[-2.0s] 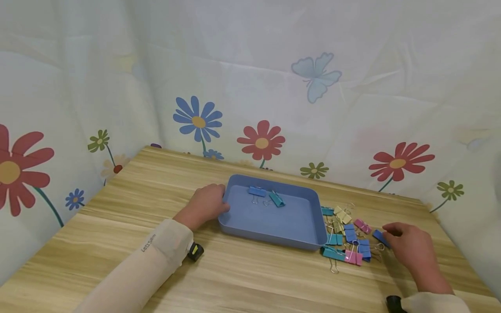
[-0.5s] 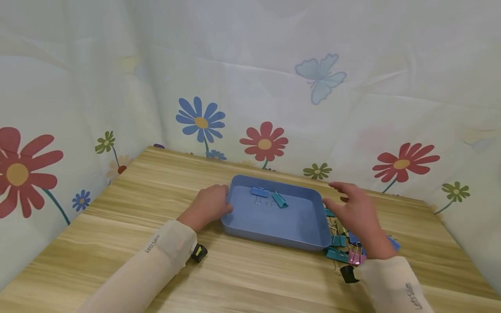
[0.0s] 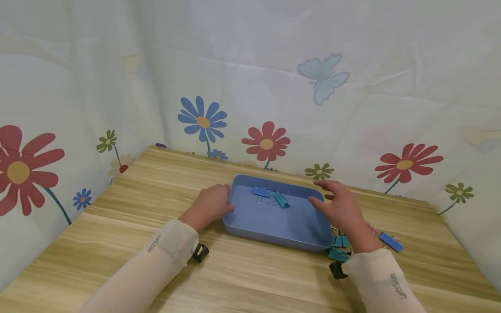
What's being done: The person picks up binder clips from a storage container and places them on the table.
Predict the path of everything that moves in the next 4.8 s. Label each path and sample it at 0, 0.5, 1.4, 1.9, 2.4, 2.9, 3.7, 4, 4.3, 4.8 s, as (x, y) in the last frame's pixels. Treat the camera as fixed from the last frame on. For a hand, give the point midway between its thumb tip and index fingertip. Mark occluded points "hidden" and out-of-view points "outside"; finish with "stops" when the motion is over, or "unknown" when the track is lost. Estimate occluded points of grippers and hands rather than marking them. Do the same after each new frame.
teal binder clip: (281, 200) (281, 200) (278, 197) (276, 200) (278, 207) (288, 215) (346, 203) (368, 205) (376, 207) (379, 214)
right hand: (315, 190) (299, 190) (278, 193) (278, 196) (281, 201) (293, 204) (354, 197) (374, 199) (381, 201) (382, 210)

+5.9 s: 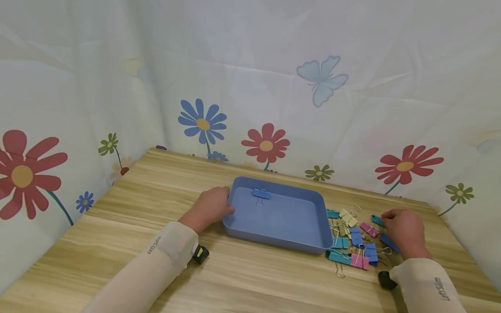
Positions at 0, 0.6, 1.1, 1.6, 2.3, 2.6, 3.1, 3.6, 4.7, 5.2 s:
right hand: (383, 217) (375, 211) (352, 198) (338, 193) (319, 192) (309, 192) (293, 192) (280, 191) (265, 189) (261, 191)

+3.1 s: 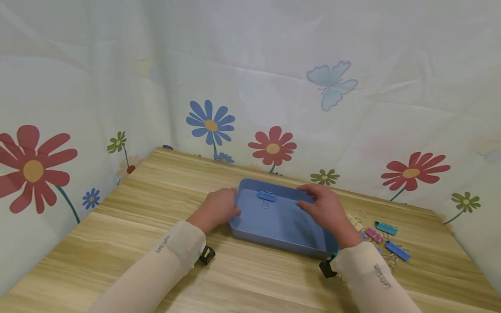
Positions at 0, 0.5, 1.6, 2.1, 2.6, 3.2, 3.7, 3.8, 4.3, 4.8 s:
blue binder clip: (267, 197) (267, 197) (266, 196) (266, 195) (265, 200) (269, 201) (291, 200) (295, 200) (328, 206) (364, 223)
right hand: (300, 195) (287, 193) (271, 191) (267, 193) (269, 195) (276, 192) (298, 191) (304, 191) (337, 200) (374, 218)

